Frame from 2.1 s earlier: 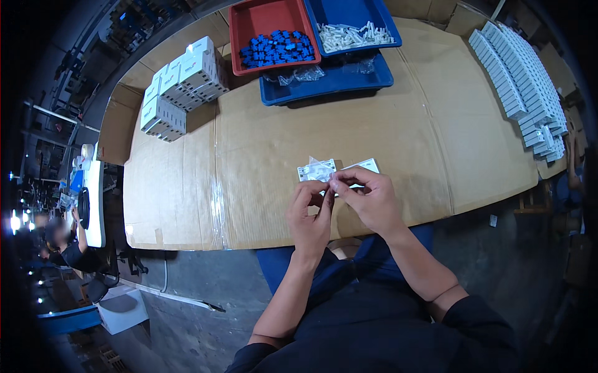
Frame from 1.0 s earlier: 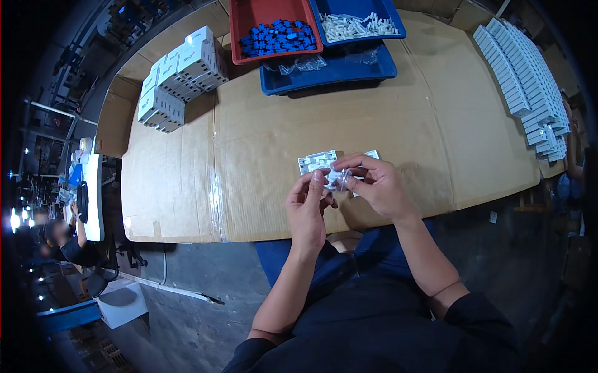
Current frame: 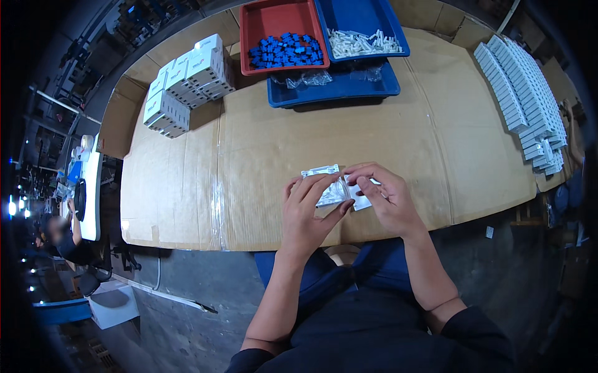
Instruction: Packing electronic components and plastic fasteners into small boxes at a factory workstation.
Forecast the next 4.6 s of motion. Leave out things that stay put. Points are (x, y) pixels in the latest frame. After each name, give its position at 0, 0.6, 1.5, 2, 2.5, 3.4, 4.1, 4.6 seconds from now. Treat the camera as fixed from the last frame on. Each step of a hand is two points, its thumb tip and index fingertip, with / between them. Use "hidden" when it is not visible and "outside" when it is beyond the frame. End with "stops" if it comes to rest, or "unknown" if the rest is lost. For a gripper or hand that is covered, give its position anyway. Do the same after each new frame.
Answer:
small clear plastic bag: (343, 187) (338, 220) (340, 228) (340, 225) (342, 188) (338, 195) (331, 212) (332, 225)
white plastic wall anchor: hidden hidden hidden (380, 36) (394, 107) (336, 183) hidden hidden
left hand: (346, 203)/(338, 178) (333, 207)/(352, 204) (329, 207)/(357, 223) (331, 206)/(358, 219) (323, 170)/(355, 173) (322, 177)/(345, 178) (313, 194)/(344, 200) (316, 207)/(346, 217)
right hand: (359, 183)/(351, 180) (392, 103)/(387, 103) (384, 53)/(382, 52) (383, 38)/(384, 38) (394, 106)/(395, 101) (344, 184)/(340, 182) (351, 134)/(346, 136) (362, 48)/(359, 45)

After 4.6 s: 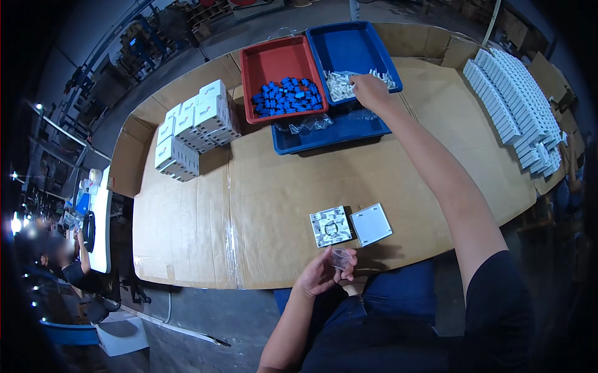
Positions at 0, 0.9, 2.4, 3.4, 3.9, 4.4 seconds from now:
small clear plastic bag: (340, 261) (348, 234) (352, 247) (355, 269) (357, 268) (347, 250)
white plastic wall anchor: hidden (372, 207) (348, 235) hidden hidden hidden
small fastener: hidden hidden hidden hidden (372, 73) (388, 121)
left hand: (325, 246)/(353, 252) (331, 222)/(360, 220) (343, 236)/(363, 237) (343, 259)/(369, 265) (343, 259)/(370, 263) (330, 242)/(357, 239)
right hand: (356, 87)/(354, 84) (382, 204)/(380, 199) (363, 245)/(360, 241) (373, 87)/(369, 86) (374, 71)/(375, 70) (397, 125)/(391, 120)

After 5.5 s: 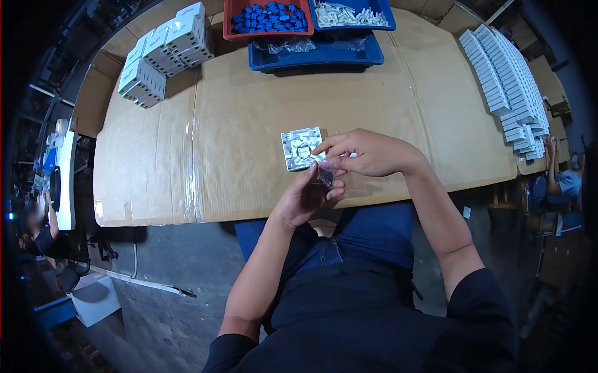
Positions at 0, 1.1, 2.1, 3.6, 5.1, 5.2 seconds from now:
small clear plastic bag: (325, 174) (322, 185) (334, 183) (323, 175) (335, 181) (335, 182)
small fastener: hidden hidden (378, 15) (319, 163) hidden hidden
left hand: (312, 163)/(333, 164) (317, 174)/(336, 173) (318, 172)/(347, 184) (311, 162)/(333, 162) (324, 172)/(349, 172) (324, 172)/(348, 172)
right hand: (329, 165)/(323, 168) (333, 195)/(330, 184) (381, 16)/(381, 15) (323, 167)/(319, 166) (360, 19)/(362, 15) (360, 19)/(360, 16)

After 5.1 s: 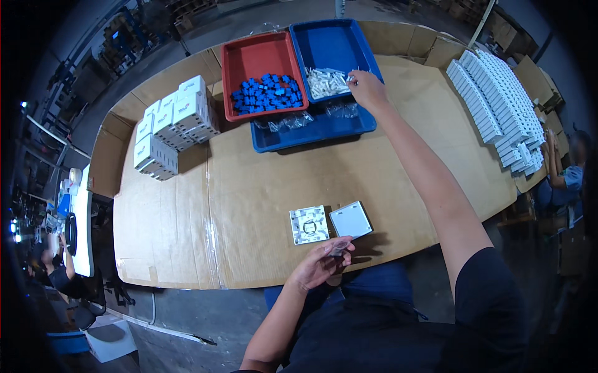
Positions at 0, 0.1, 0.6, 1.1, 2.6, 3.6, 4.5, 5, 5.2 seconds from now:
small clear plastic bag: (338, 250) (338, 251) (373, 267) (339, 226) (334, 220) (334, 220) (330, 226) stops
thin white plastic stick: (350, 80) (348, 80) (389, 90) (363, 201) hidden hidden hidden hidden hidden
left hand: (328, 245)/(350, 239) (328, 245)/(350, 240) (364, 267)/(377, 253) (318, 216)/(350, 203) (336, 230)/(343, 227) (322, 220)/(319, 216) (323, 224)/(321, 218) stops
right hand: (349, 81)/(351, 75) (349, 80)/(349, 76) (396, 92)/(393, 89) (387, 188)/(385, 180) (347, 224)/(346, 218) (344, 214)/(341, 200) (339, 218)/(335, 213) (331, 223)/(327, 220) (333, 222)/(331, 221)

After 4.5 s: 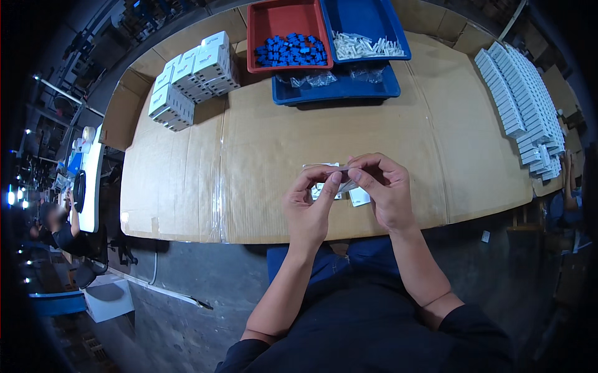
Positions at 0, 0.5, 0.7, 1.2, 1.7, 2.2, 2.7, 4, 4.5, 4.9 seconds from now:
small clear plastic bag: (345, 179) (342, 185) (344, 184) (340, 189) (345, 176) (343, 179) (331, 179) (321, 187) stops
left hand: (338, 176)/(336, 171) (334, 180)/(331, 175) (337, 180)/(335, 177) (325, 179)/(338, 180) (329, 182)/(330, 177) (329, 184)/(328, 174) (323, 181)/(319, 173) (313, 197)/(311, 188) (312, 207)/(312, 189) (317, 207)/(314, 189)
right hand: (355, 171)/(352, 166) (346, 176)/(342, 172) (348, 177)/(346, 174) (355, 191)/(349, 184) (356, 183)/(350, 154) (347, 188)/(344, 170) (347, 180)/(343, 176) (337, 188)/(336, 183) stops

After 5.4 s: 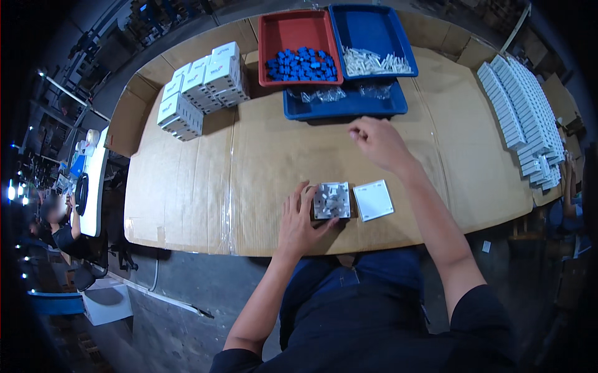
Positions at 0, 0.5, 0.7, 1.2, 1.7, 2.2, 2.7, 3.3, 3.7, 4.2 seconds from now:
open white plastic box base: (332, 200) (332, 200) (332, 200) (332, 200) (332, 200) (329, 201) (322, 202) (319, 200) (320, 197) (329, 193)
small blue connector: hidden hidden hidden (349, 70) (377, 131) (349, 171) (322, 188) (317, 186) (317, 184) (322, 179)
right hand: (352, 136)/(351, 133) (329, 57)/(320, 50) (327, 56)/(319, 51) (362, 79)/(362, 74) (383, 143)/(381, 131) (348, 177)/(346, 166) (325, 196)/(323, 184) (326, 195)/(321, 184) (341, 202)/(337, 181) (387, 210)/(383, 196)

